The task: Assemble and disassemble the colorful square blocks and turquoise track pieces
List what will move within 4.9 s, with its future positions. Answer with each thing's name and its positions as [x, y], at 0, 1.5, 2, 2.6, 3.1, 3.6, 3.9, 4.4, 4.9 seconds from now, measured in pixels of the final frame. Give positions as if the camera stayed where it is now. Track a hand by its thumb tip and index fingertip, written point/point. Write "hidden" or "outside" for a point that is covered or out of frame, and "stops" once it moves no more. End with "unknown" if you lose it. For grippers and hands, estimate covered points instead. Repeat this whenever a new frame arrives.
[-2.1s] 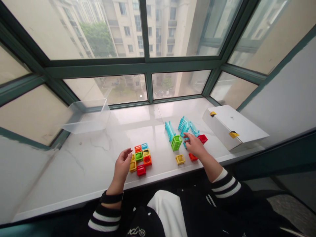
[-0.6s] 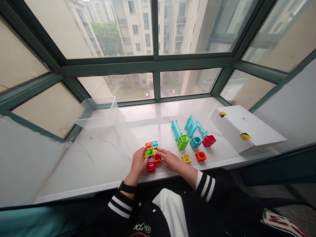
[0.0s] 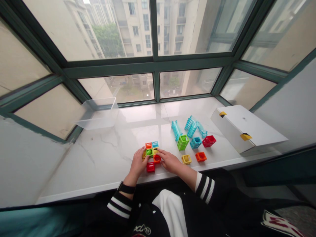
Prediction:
red square block: [151, 168] [153, 170] [157, 164] [166, 153] [165, 152] [167, 151] [171, 149] [202, 137] [219, 134]
left hand: [147, 155]/[147, 148] [158, 152]/[156, 143] [157, 152]/[156, 144] [157, 155]/[155, 146] [165, 155]/[162, 148] [163, 152]/[164, 147] [169, 153]/[167, 147] [179, 163]/[179, 158] [161, 153]/[162, 150]
right hand: [162, 161]/[155, 154] [154, 173]/[154, 166] [160, 169]/[158, 161] [167, 158]/[167, 150] [165, 159]/[168, 150] [169, 156]/[169, 146] [171, 157]/[171, 143] [196, 142]/[202, 129] [215, 138]/[221, 129]

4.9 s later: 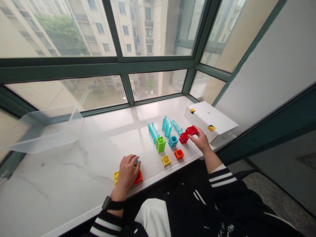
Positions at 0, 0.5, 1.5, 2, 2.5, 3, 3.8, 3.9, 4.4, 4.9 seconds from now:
yellow square block: [117, 183] [117, 183] [117, 183] [117, 183] [117, 183] [117, 183] [117, 183] [117, 183] [113, 190] [97, 190]
left hand: [140, 161]/[140, 158] [140, 162]/[142, 160] [140, 162]/[142, 160] [140, 162]/[142, 160] [140, 162]/[142, 160] [139, 161]/[141, 158] [118, 181]/[112, 173] [124, 183]/[114, 175] [121, 186]/[117, 178] [100, 183]/[104, 176]
right hand: [188, 134]/[192, 125] [185, 136]/[187, 127] [184, 137]/[187, 130] [184, 137]/[187, 130] [184, 138]/[187, 130] [183, 138]/[188, 129] [144, 172]/[138, 165] [138, 183]/[128, 171] [131, 192]/[122, 176] [127, 191]/[121, 172]

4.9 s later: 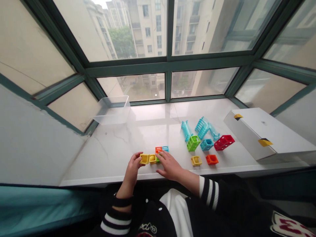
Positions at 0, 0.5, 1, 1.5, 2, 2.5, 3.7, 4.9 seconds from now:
yellow square block: [144, 159] [167, 152] [193, 150] [220, 148] [208, 154] [201, 156] stops
left hand: [140, 157]/[142, 154] [163, 155]/[163, 150] [174, 151]/[174, 148] [196, 166]/[193, 152] [192, 165]/[192, 156] [192, 165]/[194, 157] [196, 165]/[193, 156] [150, 159]/[150, 152]
right hand: [157, 172]/[154, 155] [167, 157]/[165, 148] [190, 153]/[190, 143] [214, 152]/[217, 141] [204, 159]/[203, 150] [199, 161]/[196, 152] [199, 162]/[194, 153] [186, 159]/[182, 153]

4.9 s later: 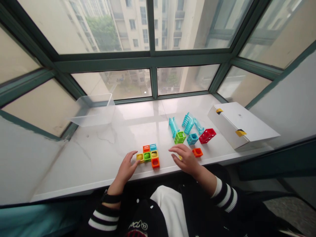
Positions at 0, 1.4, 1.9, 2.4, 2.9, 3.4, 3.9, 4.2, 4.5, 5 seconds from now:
yellow square block: [140, 158] [145, 148] [162, 148] [176, 149] [195, 146] [193, 147] [187, 150] stops
left hand: [139, 159]/[138, 152] [145, 155]/[139, 148] [162, 156]/[157, 147] [176, 156]/[172, 147] [184, 162]/[181, 150] [183, 159]/[181, 152] stops
right hand: [173, 155]/[168, 150] [151, 155]/[150, 141] [165, 152]/[163, 142] [178, 153]/[176, 142] [195, 152]/[195, 141] [193, 152]/[193, 142] [188, 154]/[187, 144] stops

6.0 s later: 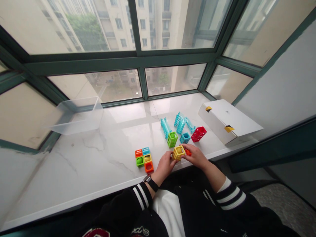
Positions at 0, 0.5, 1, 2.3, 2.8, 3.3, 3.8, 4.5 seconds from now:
orange square block: [149, 167] [149, 167] [149, 167] [155, 154] [159, 155] [202, 141] [196, 147] [193, 150]
left hand: [178, 161]/[175, 153] [137, 151]/[136, 147] [146, 162]/[144, 152] [147, 164]/[143, 150] [157, 162]/[152, 154] [149, 154]/[148, 147] [145, 156]/[144, 149] [146, 156]/[144, 148]
right hand: [181, 156]/[179, 146] [183, 151]/[183, 139] [152, 167]/[147, 160] [159, 158]/[159, 157] [156, 165]/[159, 145] [195, 149]/[202, 135] [193, 150]/[198, 142] [188, 154]/[192, 145]

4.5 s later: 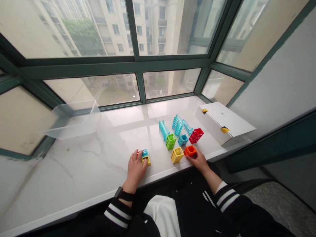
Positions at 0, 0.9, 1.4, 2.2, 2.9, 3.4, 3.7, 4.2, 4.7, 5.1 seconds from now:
left hand: [144, 159]/[143, 151] [144, 159]/[143, 151] [144, 159]/[143, 151] [144, 159]/[143, 151] [144, 159]/[143, 151] [144, 159]/[143, 151] [136, 160]/[135, 152] [138, 162]/[137, 154] stops
right hand: [187, 155]/[190, 146] [187, 156]/[190, 147] [187, 155]/[189, 147] [187, 155]/[190, 147] [190, 155]/[193, 145] [195, 152]/[195, 140] [155, 167]/[148, 163] [151, 166]/[146, 157] stops

